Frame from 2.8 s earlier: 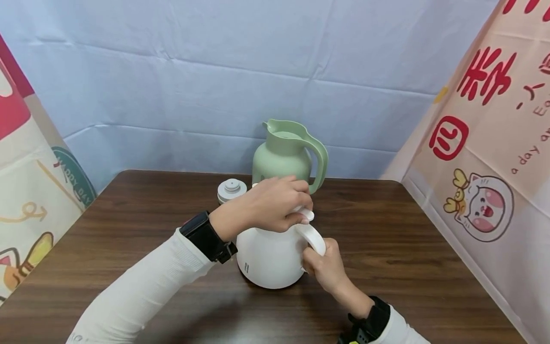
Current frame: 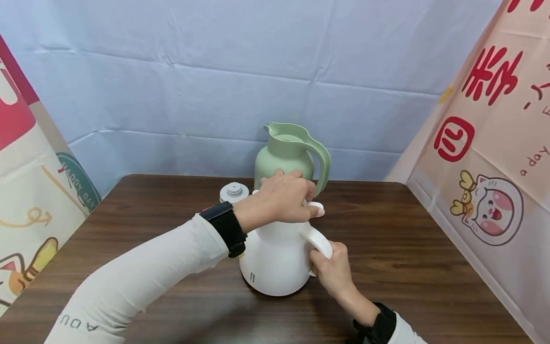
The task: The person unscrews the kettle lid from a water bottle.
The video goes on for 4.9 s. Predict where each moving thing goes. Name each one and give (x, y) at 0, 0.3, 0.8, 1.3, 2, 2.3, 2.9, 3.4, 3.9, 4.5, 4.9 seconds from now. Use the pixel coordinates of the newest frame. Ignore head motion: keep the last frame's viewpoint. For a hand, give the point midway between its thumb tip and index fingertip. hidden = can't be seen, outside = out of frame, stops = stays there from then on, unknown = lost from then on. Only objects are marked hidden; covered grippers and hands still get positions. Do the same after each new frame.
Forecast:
left hand: (321, 209) (320, 206) (316, 201) (313, 197) (307, 190) (304, 186) (298, 181) (293, 181) (286, 182) (280, 185) (274, 188)

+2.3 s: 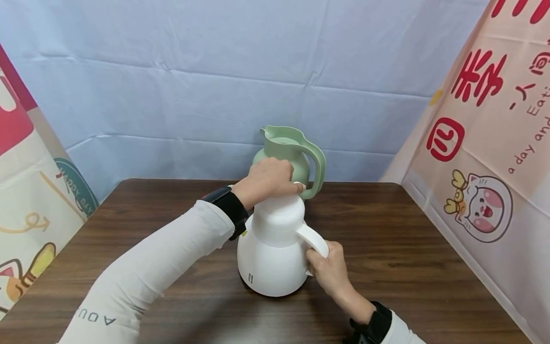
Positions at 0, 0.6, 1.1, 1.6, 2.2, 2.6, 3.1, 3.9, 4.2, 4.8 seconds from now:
left hand: (300, 187) (294, 182) (288, 182) (282, 183) (276, 186) (270, 189) (261, 198) (259, 214) (260, 217) (276, 229)

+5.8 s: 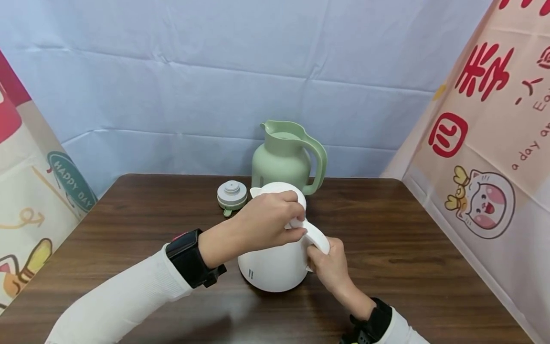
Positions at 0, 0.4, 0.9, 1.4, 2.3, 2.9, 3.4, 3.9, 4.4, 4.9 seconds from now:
white kettle lid: (281, 199) (281, 198) (281, 197) (281, 197) (283, 198) (282, 199) (284, 198) (287, 195) (278, 188) (258, 184)
left hand: (306, 227) (316, 225) (323, 217) (324, 218) (315, 221) (304, 211) (306, 209) (308, 204) (297, 197) (277, 190)

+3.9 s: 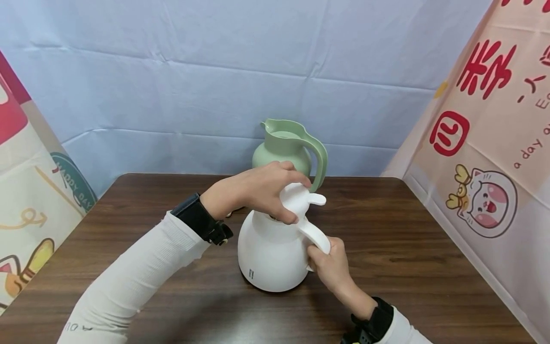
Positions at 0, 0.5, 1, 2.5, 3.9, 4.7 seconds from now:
white kettle lid: (287, 195) (279, 187) (258, 184) (211, 202) (199, 230) (202, 237)
left hand: (309, 203) (297, 196) (277, 189) (230, 204) (219, 230) (206, 232)

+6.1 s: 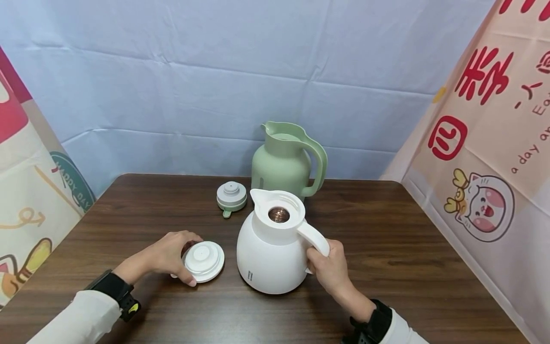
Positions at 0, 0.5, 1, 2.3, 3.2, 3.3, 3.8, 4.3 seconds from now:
white kettle: (273, 247) (285, 250) (306, 250) (369, 224) (382, 210) stops
white kettle lid: (203, 260) (216, 261) (246, 258) (308, 232) (325, 221) stops
left hand: (207, 261) (221, 262) (250, 259) (310, 235) (329, 224) stops
right hand: (316, 258) (330, 260) (352, 262) (410, 239) (422, 216) stops

